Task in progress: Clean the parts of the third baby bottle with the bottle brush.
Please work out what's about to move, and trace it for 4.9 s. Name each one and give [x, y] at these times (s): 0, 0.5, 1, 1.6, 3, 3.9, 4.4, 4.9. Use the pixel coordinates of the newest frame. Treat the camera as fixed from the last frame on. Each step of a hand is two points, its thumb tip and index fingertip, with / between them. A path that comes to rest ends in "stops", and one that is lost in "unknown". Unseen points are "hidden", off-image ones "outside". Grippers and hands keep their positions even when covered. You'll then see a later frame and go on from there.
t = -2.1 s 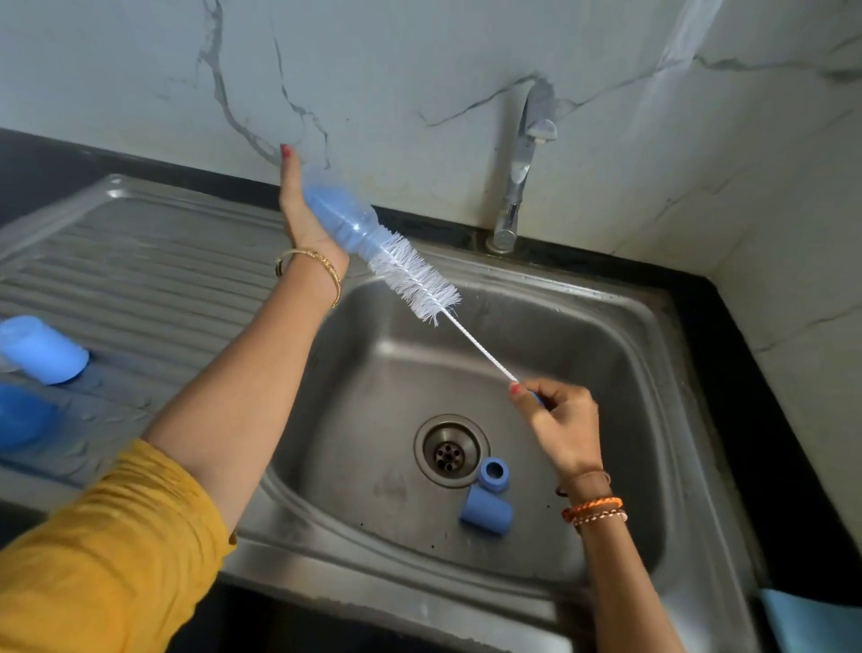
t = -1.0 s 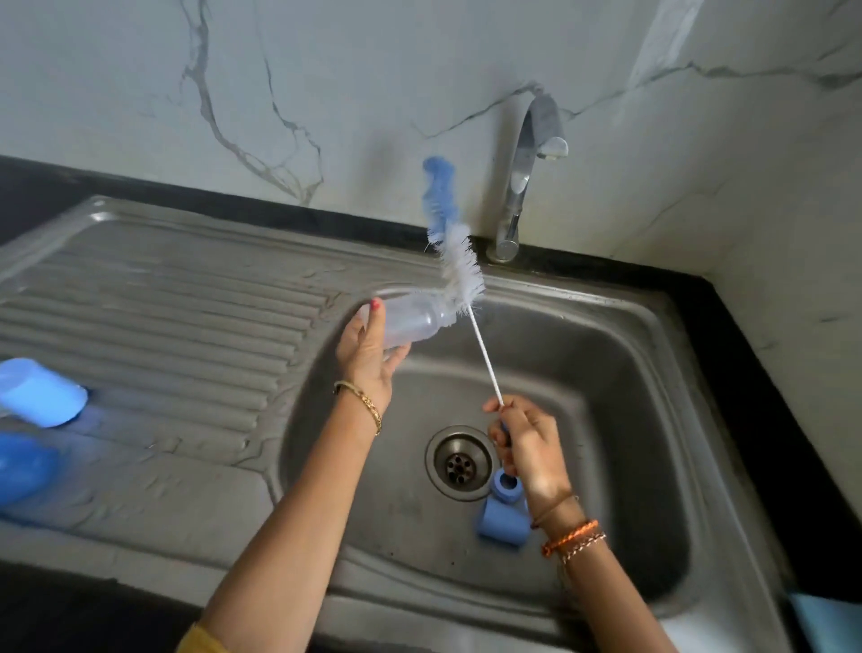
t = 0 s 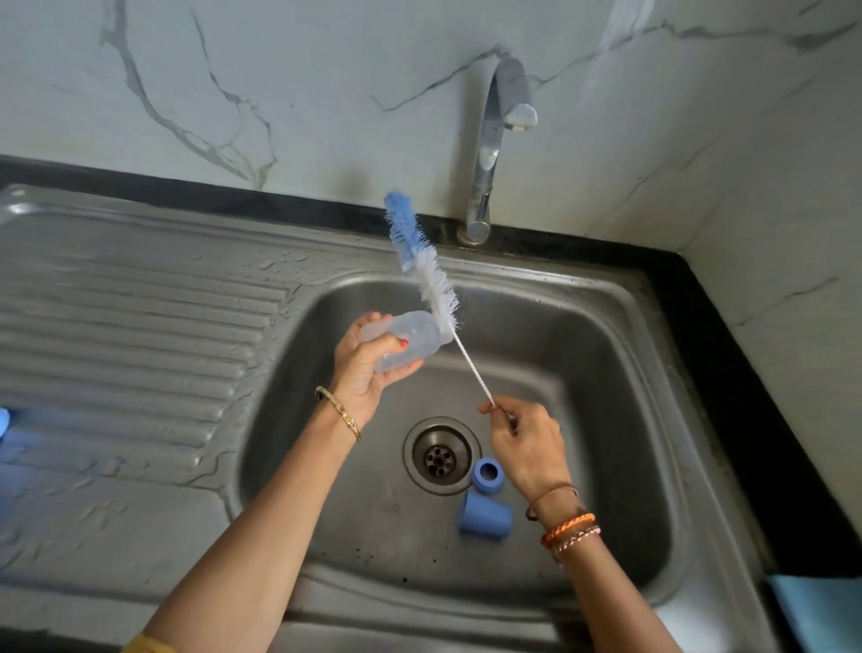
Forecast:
blue and white bottle brush: [446, 318] [446, 322] [429, 321] [420, 318] [415, 338] [422, 338] [422, 333] [425, 347]
clear baby bottle: [405, 338] [401, 340] [372, 323] [372, 328] [355, 326] [392, 352] [368, 336] [349, 329]
left hand: [406, 337]/[389, 317] [402, 332]/[384, 316] [363, 311]/[349, 312] [360, 302]/[337, 298] [337, 310]/[333, 317] [390, 328]/[370, 328] [363, 318]/[348, 328] [359, 325]/[349, 327]
right hand: [497, 409]/[474, 408] [502, 413]/[478, 416] [491, 414]/[469, 417] [488, 414]/[466, 423] [493, 422]/[469, 430] [474, 419]/[451, 423] [493, 418]/[473, 428] [510, 424]/[492, 434]

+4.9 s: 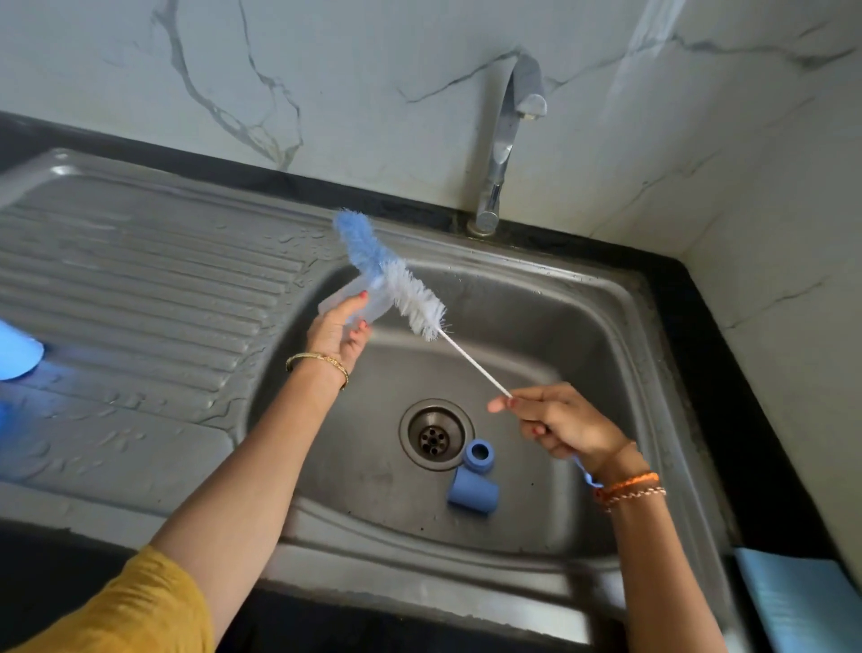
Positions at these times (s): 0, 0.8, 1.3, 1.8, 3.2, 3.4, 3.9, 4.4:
blue and white bottle brush: [428, 319] [427, 302] [438, 279] [481, 278] [613, 273] [611, 283] [598, 284] [584, 283]
clear baby bottle: [358, 300] [380, 305] [407, 314] [382, 313] [392, 381] [390, 394] [392, 407] [394, 422]
left hand: [368, 298]/[358, 299] [368, 289]/[374, 301] [389, 303]/[417, 329] [359, 305]/[395, 329] [402, 401]/[378, 368] [394, 415]/[368, 383] [449, 400]/[452, 370] [488, 465]/[493, 437]
right hand: [503, 397]/[485, 403] [492, 387]/[471, 394] [498, 371]/[479, 371] [530, 368]/[509, 367] [625, 360]/[606, 399] [618, 363]/[601, 391] [609, 364]/[589, 388] [600, 356]/[581, 384]

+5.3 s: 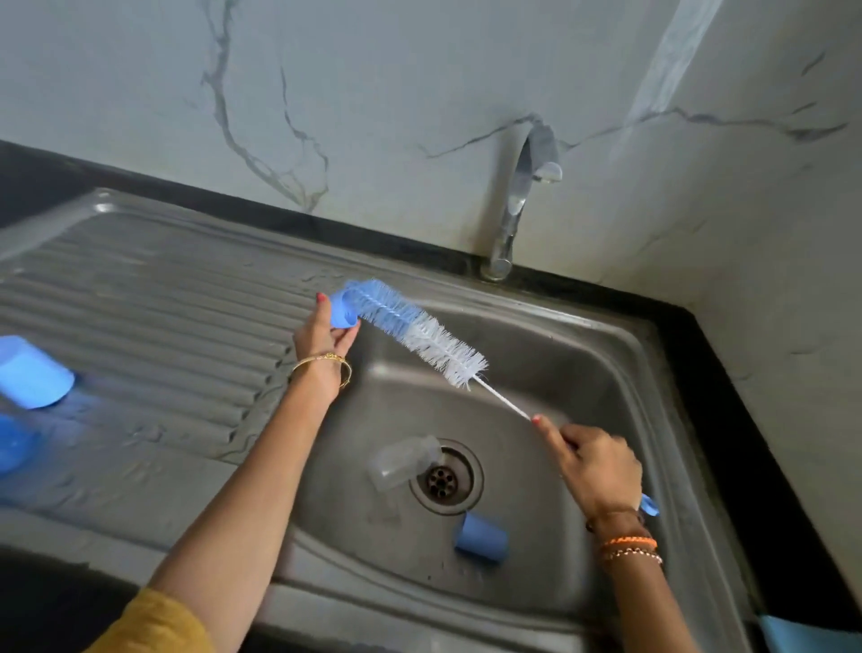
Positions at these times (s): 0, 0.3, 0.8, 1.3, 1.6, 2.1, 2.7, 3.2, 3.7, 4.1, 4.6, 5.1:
blue and white bottle brush: [459, 365] [453, 376] [461, 375] [439, 395] [453, 386] [470, 375] [457, 355] [431, 367] [415, 391] [457, 364] [467, 348] [417, 362]
blue bottle collar ring: [343, 310] [337, 317] [338, 318] [336, 327] [341, 324] [346, 329] [331, 321] [340, 308] [329, 304] [337, 327] [343, 318] [311, 277]
left hand: [325, 292]/[340, 304] [322, 296]/[345, 298] [313, 301]/[337, 316] [306, 308]/[327, 321] [318, 302]/[339, 312] [326, 306]/[340, 321] [308, 302]/[324, 306] [327, 293]/[336, 291] [309, 285]/[319, 298] [325, 302]/[340, 316] [331, 293]/[342, 301] [292, 258]/[313, 259]
right hand: [537, 409]/[569, 461] [531, 424]/[570, 458] [549, 422]/[549, 431] [526, 434]/[529, 444] [532, 424]/[528, 443] [566, 411]/[567, 415] [573, 432]/[551, 406] [523, 454]/[526, 437] [513, 462]/[518, 462] [576, 400]/[576, 406] [577, 395]/[580, 417] [492, 452]/[500, 442]

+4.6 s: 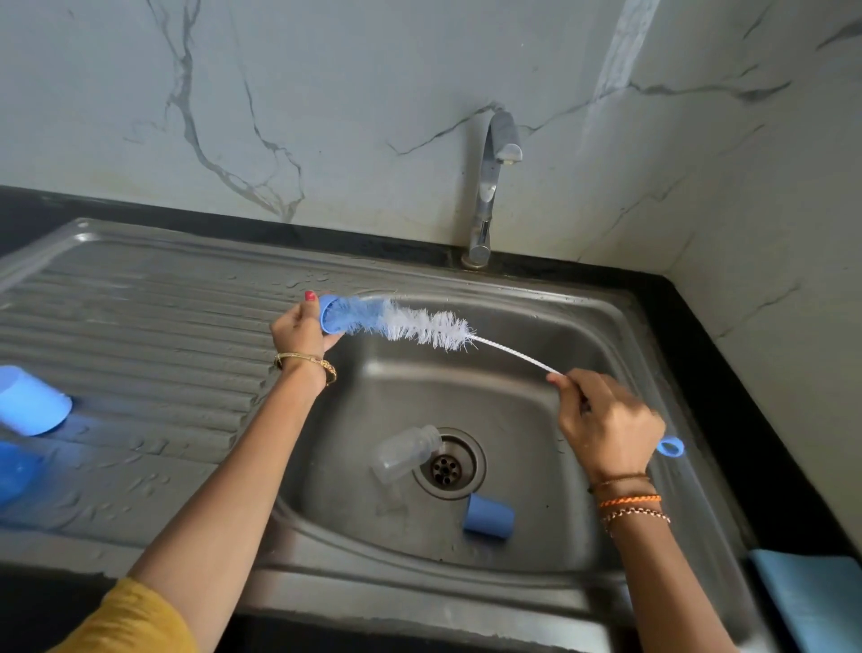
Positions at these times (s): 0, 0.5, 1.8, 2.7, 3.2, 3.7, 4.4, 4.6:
blue and white bottle brush: [451, 331] [405, 349] [421, 317] [420, 351] [415, 349] [438, 333] [442, 353] [440, 353]
blue bottle collar ring: [329, 315] [293, 279] [350, 293] [384, 331] [369, 325] [381, 342] [392, 405] [375, 417]
left hand: [316, 294]/[328, 301] [274, 264]/[295, 263] [322, 275]/[352, 285] [365, 314]/[390, 320] [342, 320]/[375, 327] [368, 334]/[371, 325] [407, 423]/[395, 415] [386, 434]/[370, 402]
right hand: [559, 363]/[566, 385] [485, 427]/[492, 417] [491, 397]/[474, 403] [481, 416]/[491, 435] [475, 415]/[475, 430] [503, 400]/[497, 401] [506, 403]/[503, 416] [503, 404]/[502, 421]

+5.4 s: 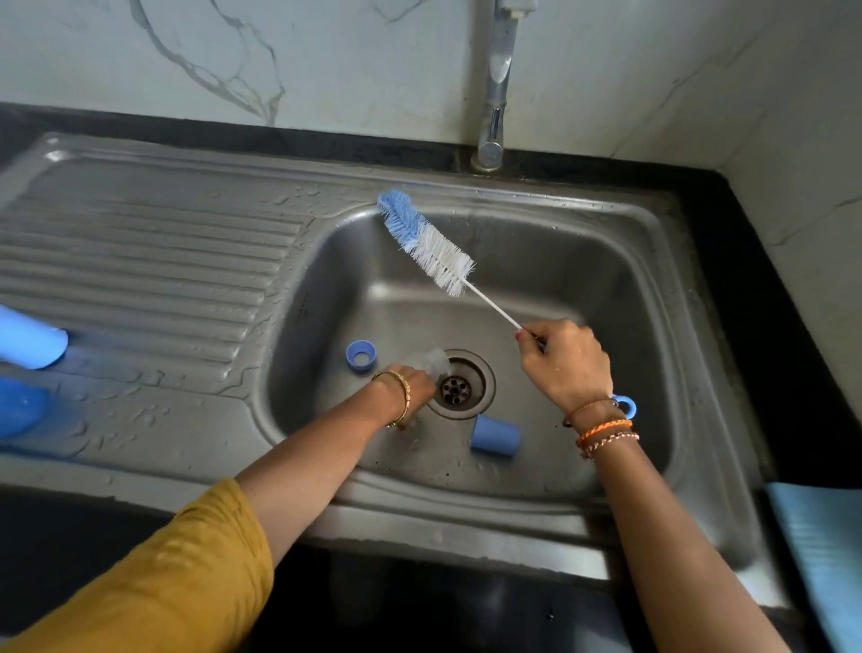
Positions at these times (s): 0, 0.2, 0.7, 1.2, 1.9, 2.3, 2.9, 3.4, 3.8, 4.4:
blue and white bottle brush: [453, 271] [454, 269] [463, 250] [463, 233] [423, 267] [419, 266] [413, 250] [426, 254] [425, 265] [431, 325]
clear bottle nipple: [401, 422] [402, 423] [398, 308] [358, 210] [298, 171] [309, 155] [263, 118] [287, 178] [286, 191] [306, 233]
left hand: [406, 422]/[418, 396] [413, 423]/[415, 408] [420, 319]/[406, 311] [370, 223]/[353, 203] [300, 163]/[297, 152] [317, 152]/[311, 142] [277, 111]/[286, 96] [276, 145]/[284, 155] [265, 162]/[282, 169] [289, 210]/[301, 216]
right hand: [520, 327]/[513, 335] [520, 324]/[514, 336] [524, 310]/[523, 328] [530, 305]/[535, 324] [510, 316]/[517, 345] [497, 324]/[515, 360] [504, 329]/[523, 361] [543, 303]/[550, 314] [510, 325]/[519, 355] [515, 381]/[526, 406]

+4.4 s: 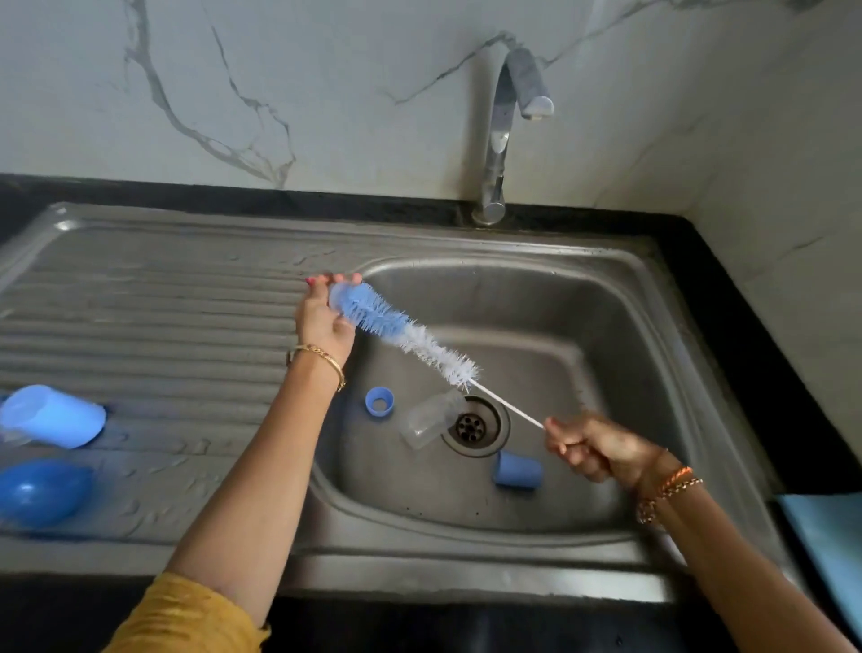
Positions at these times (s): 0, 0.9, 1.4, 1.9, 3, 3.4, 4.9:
blue and white bottle brush: [458, 372] [481, 349] [546, 296] [470, 348] [493, 356] [493, 353] [463, 320]
clear bottle nipple: [337, 294] [367, 263] [340, 273] [380, 446] [408, 452] [419, 455] [419, 455]
blue bottle cap: [517, 471] [517, 471] [517, 471] [517, 471] [517, 471] [528, 474] [363, 255]
left hand: [317, 272]/[332, 279] [347, 249]/[355, 248] [312, 260]/[321, 262] [388, 451]/[380, 436] [445, 412]/[433, 399] [519, 490]/[532, 448] [353, 238]/[352, 231]
right hand: [541, 419]/[558, 443] [560, 411]/[584, 431] [592, 363]/[606, 395] [548, 378]/[548, 399] [570, 381]/[569, 389] [570, 379]/[568, 384] [537, 388]/[536, 400]

